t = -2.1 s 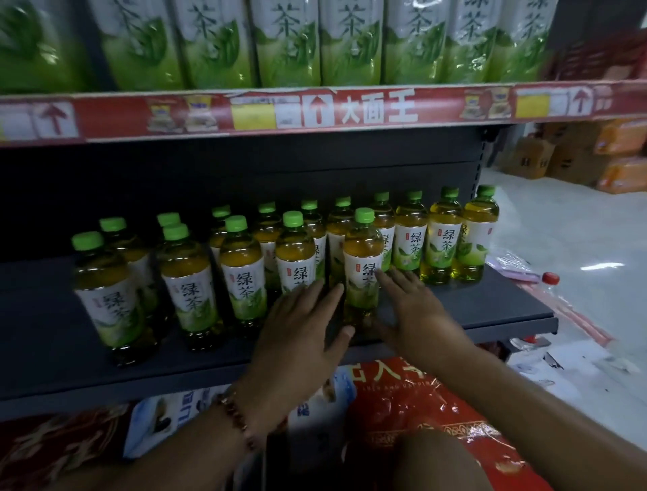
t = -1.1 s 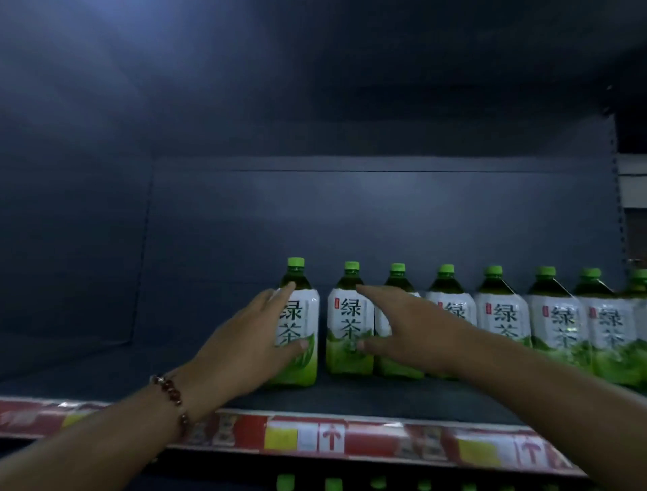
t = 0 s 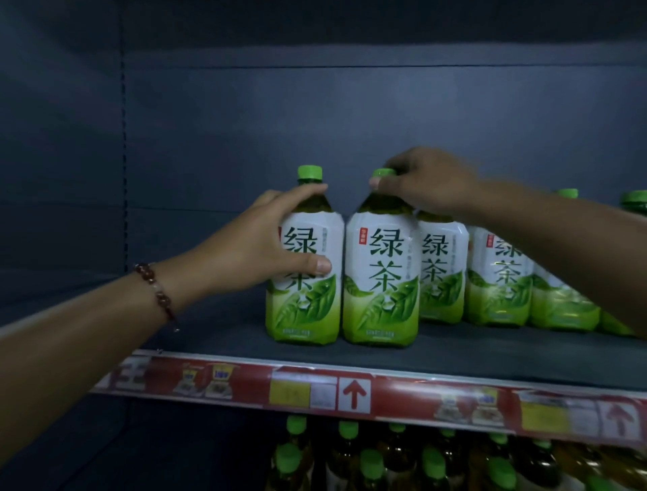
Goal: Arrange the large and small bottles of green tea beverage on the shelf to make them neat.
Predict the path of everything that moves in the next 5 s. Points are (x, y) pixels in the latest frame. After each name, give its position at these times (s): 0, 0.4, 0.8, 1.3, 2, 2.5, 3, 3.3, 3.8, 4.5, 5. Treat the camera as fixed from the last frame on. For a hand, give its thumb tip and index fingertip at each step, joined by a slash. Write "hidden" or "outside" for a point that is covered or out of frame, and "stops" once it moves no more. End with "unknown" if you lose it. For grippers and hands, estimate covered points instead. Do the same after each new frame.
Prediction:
large green tea bottle: (441, 265) (441, 265) (441, 265) (435, 261) (475, 277) (476, 280) (484, 276) stops
large green tea bottle: (499, 268) (499, 268) (499, 268) (499, 268) (499, 268) (499, 268) (499, 268) (501, 264) (519, 271) (562, 282) (576, 285)
left hand: (328, 264)/(326, 180) (337, 273)/(330, 175) (440, 237)/(428, 147) (460, 237)/(424, 196) (448, 231)/(419, 194) (460, 242)/(427, 204) (539, 251)/(481, 213) (536, 249)/(485, 209) (533, 249)/(490, 202) (540, 249)/(504, 191) (544, 243)/(506, 185)
right hand: (367, 175)/(374, 180) (375, 175)/(382, 176) (436, 168)/(462, 153) (419, 201)/(444, 216) (459, 193)/(468, 213) (462, 190)/(463, 200) (502, 207)/(525, 169) (485, 202)/(515, 206) (501, 203)/(522, 215) (546, 193)/(554, 204) (561, 191)/(563, 203)

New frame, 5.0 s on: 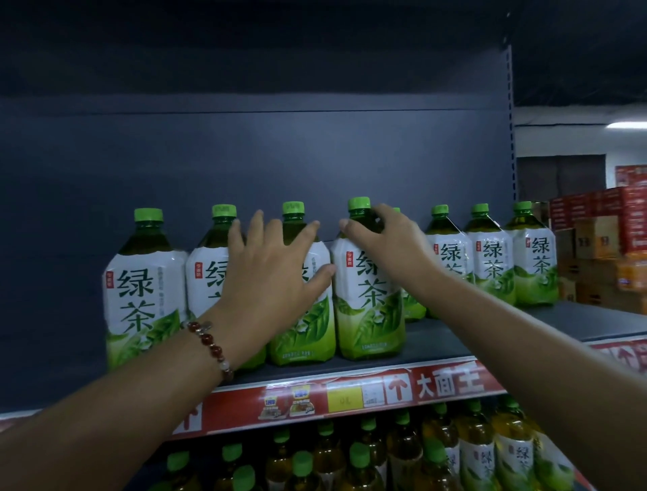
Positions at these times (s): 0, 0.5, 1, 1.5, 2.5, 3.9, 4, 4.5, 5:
large green tea bottle: (410, 289) (410, 289) (405, 269) (406, 272) (432, 279) (439, 276) stops
large green tea bottle: (448, 258) (448, 258) (448, 258) (448, 258) (448, 258) (459, 266) (461, 267) (481, 270) (494, 274)
left hand: (332, 257)/(313, 213) (388, 250)/(369, 209) (397, 255)/(381, 220) (392, 255)/(377, 220) (397, 258)/(378, 223) (451, 243)/(437, 204) (450, 245)/(438, 203) (448, 248)/(440, 202) (448, 251)/(440, 204)
right hand: (343, 216)/(358, 223) (398, 191)/(394, 206) (376, 222)/(404, 211) (372, 229)/(399, 239) (402, 226)/(419, 231) (431, 225)/(452, 230) (431, 225)/(451, 230) (452, 222)/(469, 225) (459, 221)/(486, 225)

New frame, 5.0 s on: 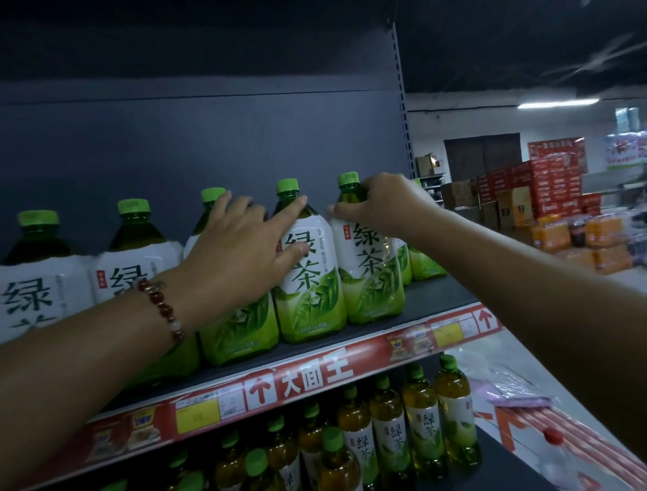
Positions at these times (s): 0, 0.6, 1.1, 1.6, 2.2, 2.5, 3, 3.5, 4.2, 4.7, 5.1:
large green tea bottle: (401, 258) (401, 258) (397, 244) (396, 242) (409, 240) (419, 241) (427, 243) stops
large green tea bottle: (426, 238) (426, 238) (426, 238) (426, 238) (426, 238) (426, 238) (426, 238) (426, 238) (446, 229) (467, 229) (478, 231)
left hand: (307, 238)/(301, 188) (386, 243)/(367, 186) (388, 248)/(366, 187) (386, 251)/(363, 188) (387, 251)/(364, 190) (389, 250)/(365, 189) (391, 251)/(367, 187) (442, 229)/(428, 173) (440, 232)/(422, 179) stops
right hand: (326, 204)/(360, 206) (382, 173)/(393, 175) (372, 208)/(387, 206) (372, 209)/(387, 216) (379, 203)/(397, 212) (384, 201)/(406, 210) (386, 198)/(416, 209) (429, 169)/(449, 177) (414, 209)/(428, 195) (438, 190)/(445, 188) (452, 187)/(461, 176)

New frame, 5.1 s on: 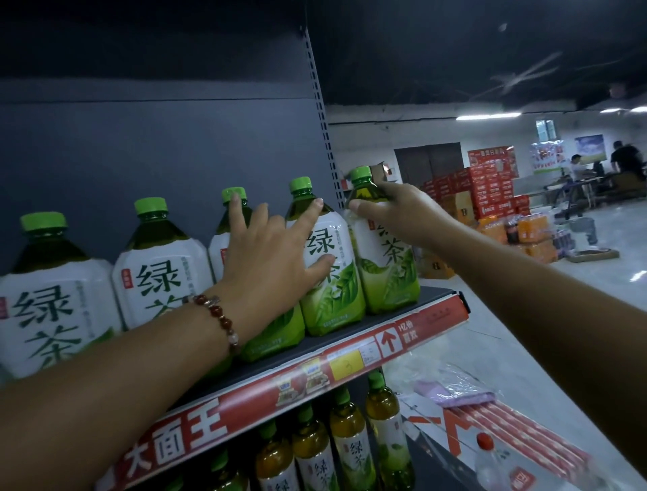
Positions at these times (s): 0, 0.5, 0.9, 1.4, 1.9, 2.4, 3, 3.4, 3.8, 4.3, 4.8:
left hand: (336, 251)/(318, 192) (296, 364)/(277, 286) outside outside outside outside outside outside outside outside outside
right hand: (349, 200)/(365, 187) (349, 265)/(372, 206) outside outside outside outside outside outside outside outside outside

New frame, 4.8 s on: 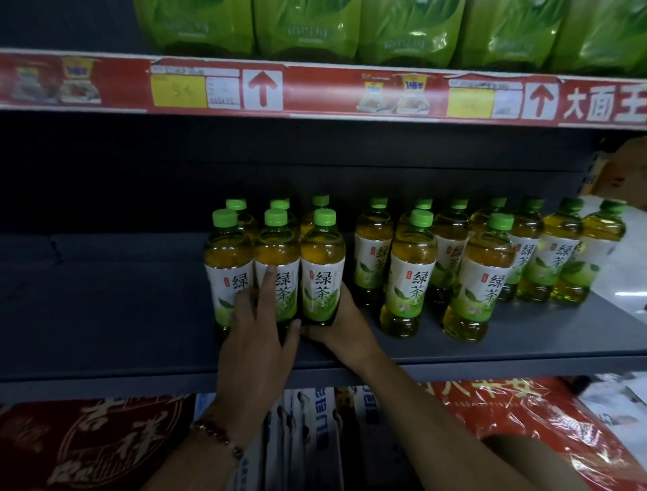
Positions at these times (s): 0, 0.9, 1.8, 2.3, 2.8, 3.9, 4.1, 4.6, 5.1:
small green tea bottle: (410, 274) (404, 271) (359, 273) (356, 273) (363, 268) stops
small green tea bottle: (481, 277) (481, 277) (481, 277) (481, 277) (481, 277) (482, 275) (459, 274) (413, 274) (403, 273)
small green tea bottle: (373, 252) (373, 252) (385, 233) (366, 215) stops
small green tea bottle: (417, 219) (417, 219) (417, 219) (417, 219) (417, 219) (417, 219) (417, 219) (417, 219) (423, 234)
left hand: (301, 321)/(271, 262) (345, 323)/(347, 274) (365, 317)/(361, 265) (364, 316)/(356, 264) (353, 317)/(354, 264) (415, 344)/(411, 288) (414, 340)/(409, 286) (406, 335)/(413, 282) (410, 337)/(411, 289)
right hand: (300, 334)/(319, 282) (388, 322)/(406, 289) (384, 314)/(379, 276) (376, 312)/(365, 275) (366, 326)/(357, 284) (456, 325)/(479, 288) (438, 325)/(455, 291) (429, 320)/(423, 278) (437, 271)/(417, 267)

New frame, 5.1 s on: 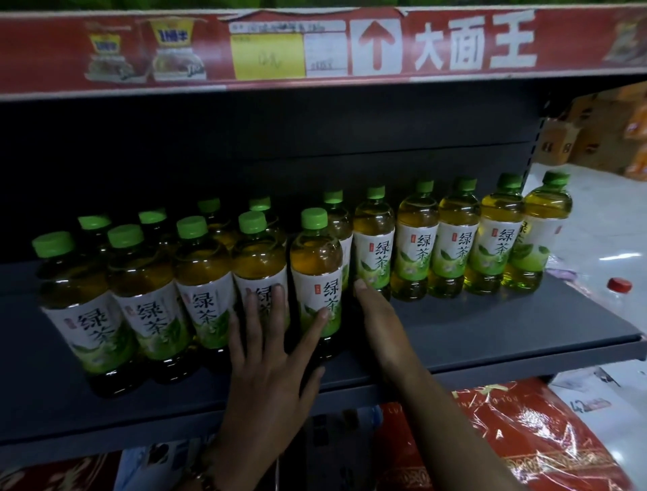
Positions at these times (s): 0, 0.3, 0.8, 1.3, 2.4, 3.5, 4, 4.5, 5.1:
small green tea bottle: (339, 233) (333, 225) (315, 214) (307, 211) stops
small green tea bottle: (374, 244) (374, 244) (374, 244) (374, 244) (374, 244) (370, 255) (367, 277) (362, 270) (362, 270)
left hand: (319, 360)/(318, 303) (321, 362)/(319, 302) (320, 358)/(319, 299) (317, 356)/(316, 302) (345, 383)/(336, 321) (343, 379)/(337, 322) (344, 382)/(338, 320) (366, 359)/(370, 305) (370, 359)/(370, 303)
right hand: (350, 277)/(340, 271) (351, 273)/(332, 273) (349, 269)/(330, 264) (317, 309)/(320, 277) (379, 357)/(385, 297) (361, 308)/(381, 284) (359, 340)/(377, 308) (355, 334)/(374, 306) (402, 283)/(427, 268)

